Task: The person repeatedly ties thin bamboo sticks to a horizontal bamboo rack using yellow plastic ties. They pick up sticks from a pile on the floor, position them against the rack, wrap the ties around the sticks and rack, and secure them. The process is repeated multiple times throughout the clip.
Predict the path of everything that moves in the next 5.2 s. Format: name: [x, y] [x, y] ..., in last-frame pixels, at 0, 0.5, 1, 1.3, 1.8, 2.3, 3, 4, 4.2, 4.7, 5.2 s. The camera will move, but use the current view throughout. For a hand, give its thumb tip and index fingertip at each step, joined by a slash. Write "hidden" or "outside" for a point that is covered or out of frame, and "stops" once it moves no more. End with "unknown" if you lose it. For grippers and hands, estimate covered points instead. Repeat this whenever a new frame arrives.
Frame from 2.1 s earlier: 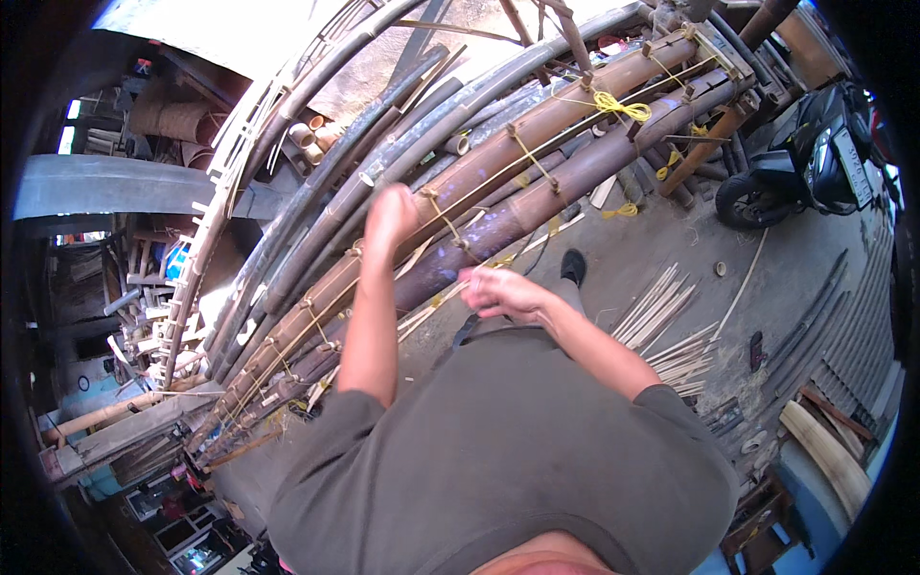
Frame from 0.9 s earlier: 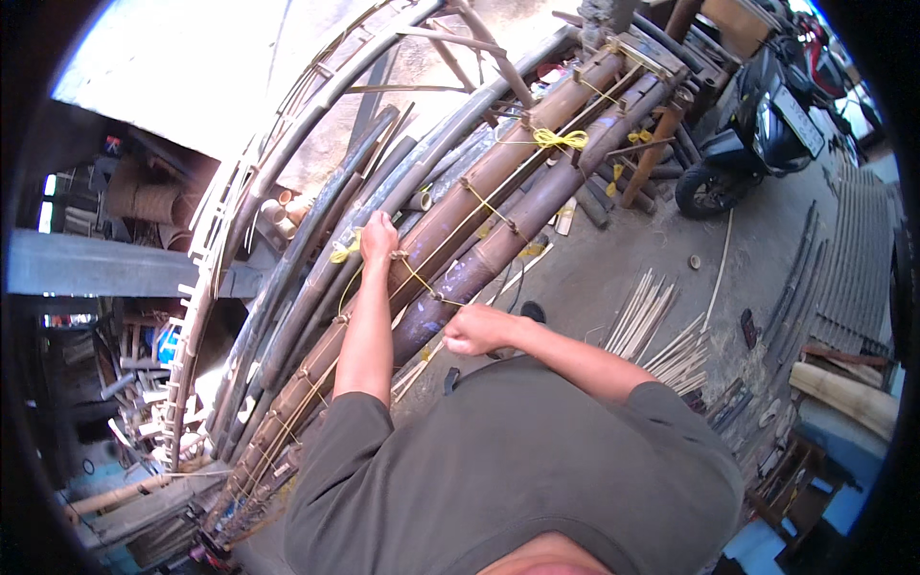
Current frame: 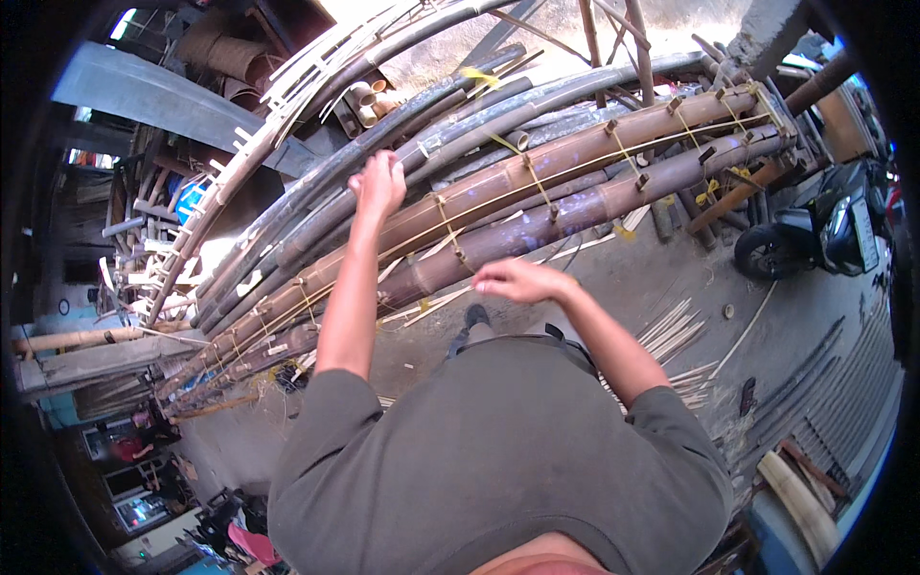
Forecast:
left hand: [407, 173]/[398, 161] [447, 217]/[451, 218] [438, 197]/[447, 198] [437, 159]/[437, 160] [379, 270]/[375, 255] [373, 255]/[379, 257] [317, 241]/[319, 235] [297, 258]/[308, 260] [321, 235]/[327, 234] [272, 316]/[274, 309] [275, 316]/[282, 312]
right hand: [482, 290]/[478, 285] [394, 168]/[409, 176] [436, 297]/[455, 308] [447, 302]/[455, 299] [343, 271]/[336, 285] [362, 332]/[385, 337] [335, 358]/[340, 354] [318, 358]/[333, 362] [326, 362]/[338, 362] [297, 360]/[293, 357] [236, 308]/[250, 307]

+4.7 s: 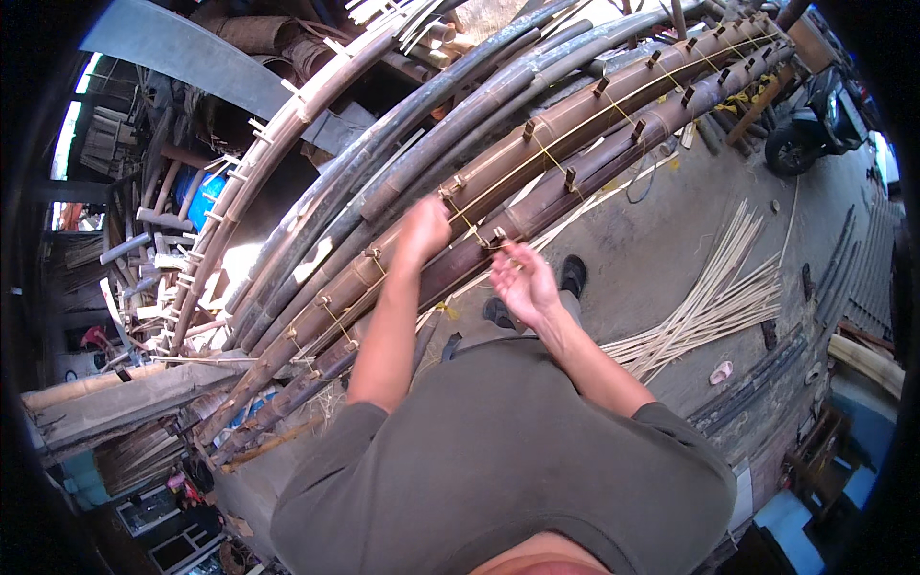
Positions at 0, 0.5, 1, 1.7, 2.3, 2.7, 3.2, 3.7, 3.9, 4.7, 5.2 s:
yellow plastic tie: [467, 223] [450, 203] [474, 212] [459, 216] stops
yellow plastic tie: [382, 270] [382, 270] [382, 270] [382, 270] [382, 270] [391, 279] [343, 281] [380, 282] [390, 279] stops
left hand: [446, 210]/[440, 206] [452, 208]/[454, 208] [424, 157]/[438, 161] [393, 162]/[401, 164] [382, 177]/[388, 181] [396, 282]/[392, 273] [391, 271]/[394, 268] [357, 192]/[366, 193] [379, 211]/[377, 210] [345, 310]/[352, 308] [291, 244]/[306, 244]
right hand: [519, 247]/[506, 248] [401, 189]/[415, 197] [476, 313]/[491, 316] [482, 294]/[496, 295] [492, 285]/[500, 287] [444, 290]/[433, 298] [325, 234]/[341, 257] [411, 342]/[427, 340] [411, 343]/[412, 332] [290, 284]/[304, 293] [367, 371]/[386, 372]

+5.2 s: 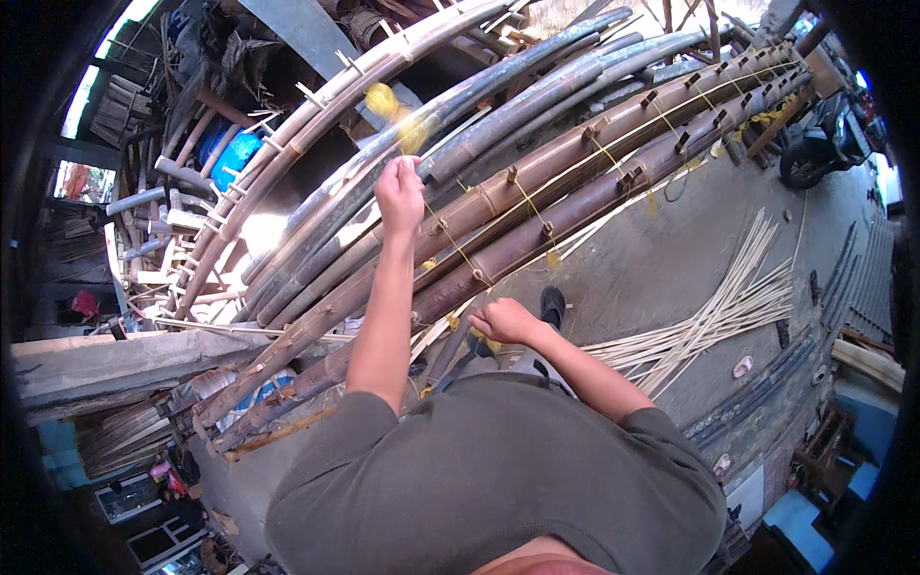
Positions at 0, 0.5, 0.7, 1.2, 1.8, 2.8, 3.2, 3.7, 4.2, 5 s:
thin bamboo stick: hidden hidden hidden hidden hidden hidden [664, 361] [712, 344] [817, 181] [721, 133]
yellow plastic tie: [394, 293] [394, 293] [397, 300] [362, 292] [391, 297] hidden hidden hidden hidden hidden
left hand: [405, 158]/[420, 163] [375, 240]/[378, 242] [410, 296]/[404, 287] [395, 292]/[399, 289] [372, 225]/[373, 224] [628, 361]/[628, 341] [644, 355]/[644, 337] [642, 348]/[633, 338] [754, 213]/[752, 199] [607, 129]/[594, 136]
right hand: [470, 319]/[487, 323] [433, 352]/[435, 349] [452, 294]/[443, 299] [335, 252]/[354, 278] [421, 371]/[438, 375] [663, 346]/[659, 346] [661, 364]/[661, 366] [712, 346]/[710, 353] [817, 179]/[810, 177] [735, 133]/[725, 138]

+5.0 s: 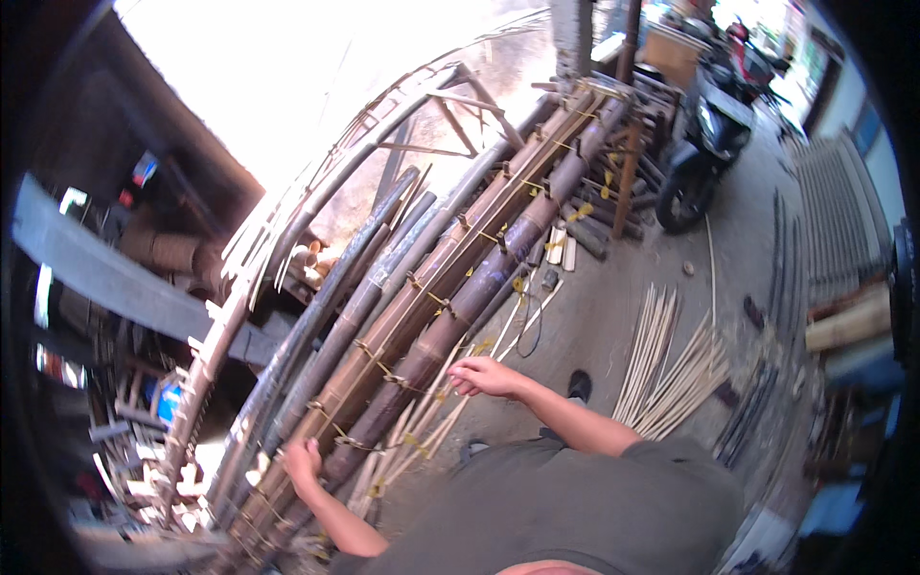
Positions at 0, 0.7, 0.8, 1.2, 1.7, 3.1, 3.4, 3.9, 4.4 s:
thin bamboo stick: [431, 385] [594, 226] [596, 221] hidden hidden hidden hidden hidden hidden
yellow plastic tie: hidden hidden hidden [573, 121] [577, 124] [566, 115] [596, 126] [582, 119] [578, 113]
left hand: [311, 440]/[308, 446] [532, 187]/[516, 180] [549, 161]/[536, 154] [563, 131]/[560, 131] [572, 134]/[569, 134] [579, 130]/[580, 135] [583, 132]/[582, 132] [535, 121]/[532, 127] [596, 112]/[592, 114]
right hand: [454, 372]/[450, 378] [608, 235]/[601, 242] [614, 231]/[607, 237] [635, 185]/[630, 192] [603, 139]/[597, 144] [535, 101]/[542, 109] [621, 148]/[625, 147] [621, 147]/[628, 152] [625, 120]/[618, 122]

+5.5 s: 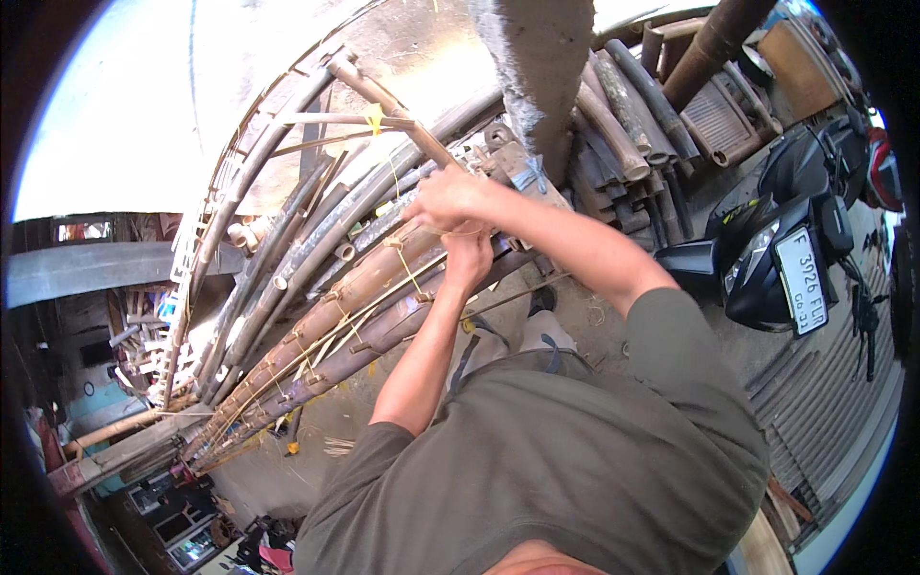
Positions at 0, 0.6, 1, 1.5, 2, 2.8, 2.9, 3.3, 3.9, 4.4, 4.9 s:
yellow plastic tie: [446, 216] [509, 246] [495, 224] [468, 227] [468, 227] [468, 227] [468, 227] [468, 227] [468, 227] [468, 227] hidden
yellow plastic tie: [349, 321] [349, 321] [352, 325] [355, 331] [324, 351] [334, 347] [343, 340] [346, 322] stops
yellow plastic tie: hidden hidden hidden [282, 389] [282, 389] [282, 389] [282, 389] [282, 389] [278, 386] [292, 384] [296, 368]
left hand: [488, 225]/[489, 217] [488, 219]/[488, 223] [446, 145]/[446, 144] [361, 301]/[359, 301] [368, 317]/[370, 316] [315, 251]/[326, 251] [326, 247]/[334, 248] [330, 256]/[334, 254] [320, 344]/[317, 333] [307, 347]/[313, 343] [288, 303]/[291, 294]
right hand: [420, 219]/[418, 215] [502, 298]/[517, 298] [502, 303]/[522, 305] [399, 351]/[403, 349] [306, 322]/[308, 330] [350, 391]/[374, 395] [361, 391]/[382, 394] [379, 381]/[393, 381] [270, 358]/[272, 360] [320, 407]/[335, 407] [320, 412]/[321, 404]

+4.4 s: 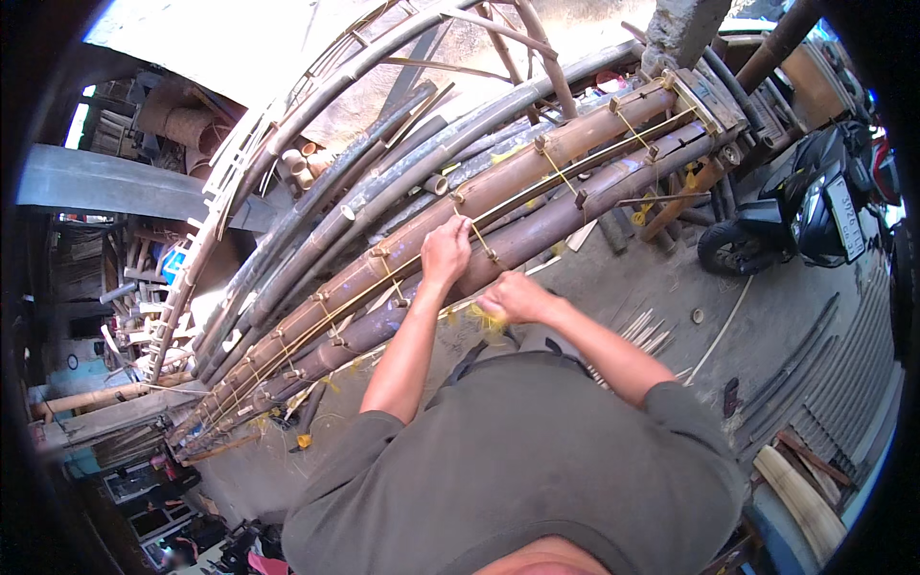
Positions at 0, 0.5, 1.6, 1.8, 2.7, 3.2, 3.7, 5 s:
yellow plastic tie: [329, 319] [329, 319] [329, 319] [328, 318] [324, 313] [341, 319] [349, 303] [349, 303]
left hand: [464, 220]/[465, 221] [434, 170]/[434, 166] [371, 226]/[383, 228] [376, 206]/[380, 207] [336, 306]/[341, 303] [316, 250]/[325, 250] [293, 342]/[292, 331] [283, 287]/[289, 281]
right hand: [474, 304]/[491, 309] [446, 332]/[446, 322] [395, 341]/[414, 348] [403, 344]/[415, 343] [284, 286]/[302, 298] [345, 376]/[361, 377] [316, 412]/[319, 396] [306, 403]/[311, 397]

